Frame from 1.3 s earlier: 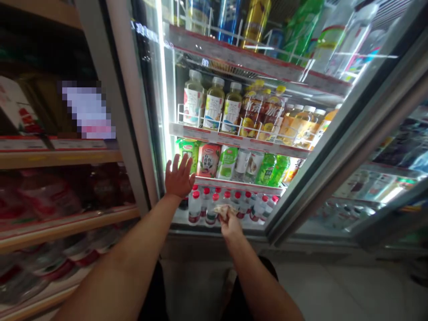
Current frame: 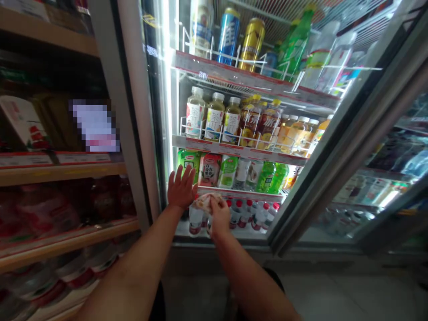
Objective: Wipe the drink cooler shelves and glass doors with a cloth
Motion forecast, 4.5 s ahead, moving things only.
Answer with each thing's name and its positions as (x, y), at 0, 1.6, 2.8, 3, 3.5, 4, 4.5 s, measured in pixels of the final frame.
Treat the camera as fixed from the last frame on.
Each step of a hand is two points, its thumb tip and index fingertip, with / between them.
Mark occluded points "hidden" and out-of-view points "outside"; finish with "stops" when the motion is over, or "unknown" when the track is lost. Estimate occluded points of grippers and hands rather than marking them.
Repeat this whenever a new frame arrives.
small beige wiping cloth: (206, 202) (276, 206) (247, 168) (233, 173) (202, 160) (182, 146) (222, 142)
right hand: (213, 195)/(215, 198) (283, 196)/(281, 197) (252, 178)/(249, 165) (238, 180)/(232, 169) (203, 169)/(195, 157) (178, 155)/(167, 146) (218, 152)/(210, 149)

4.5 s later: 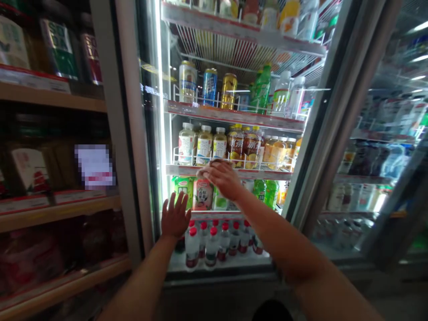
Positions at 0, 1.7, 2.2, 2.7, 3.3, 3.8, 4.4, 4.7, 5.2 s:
small beige wiping cloth: (211, 168) hidden (285, 176) (284, 161) (268, 143) (245, 137) (208, 155) (193, 159) (182, 143)
right hand: (208, 177)/(201, 175) (258, 198)/(248, 191) (281, 189)/(278, 175) (278, 167)/(282, 153) (264, 152)/(257, 141) (243, 150)/(233, 140) (210, 162)/(194, 153) (194, 167)/(178, 161) (181, 155)/(165, 152)

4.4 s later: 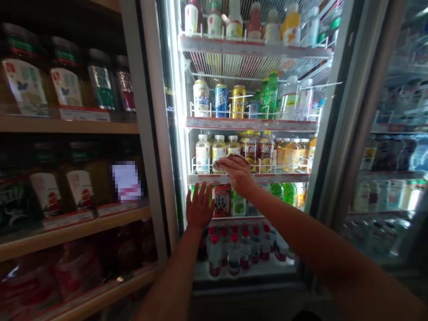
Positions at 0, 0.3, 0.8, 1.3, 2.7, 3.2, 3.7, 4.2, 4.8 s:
small beige wiping cloth: (227, 162) (214, 167) (203, 153) (224, 129) (296, 137) (310, 157) (296, 171) (272, 167) (240, 164)
right hand: (229, 168)/(215, 161) (215, 175)/(200, 170) (202, 165)/(188, 163) (222, 139)/(208, 138) (292, 145)/(282, 141) (307, 166)/(302, 156) (294, 178)/(288, 166) (268, 175)/(258, 169) (239, 173)/(225, 165)

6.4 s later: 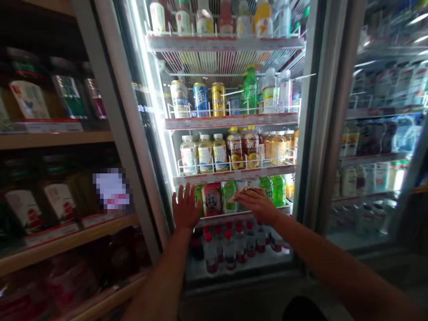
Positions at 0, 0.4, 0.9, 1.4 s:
small beige wiping cloth: (246, 193) (261, 188) (290, 181) (294, 199)
right hand: (248, 200)/(234, 196) (263, 195)/(251, 191) (289, 188)/(279, 183) (295, 202)/(287, 196)

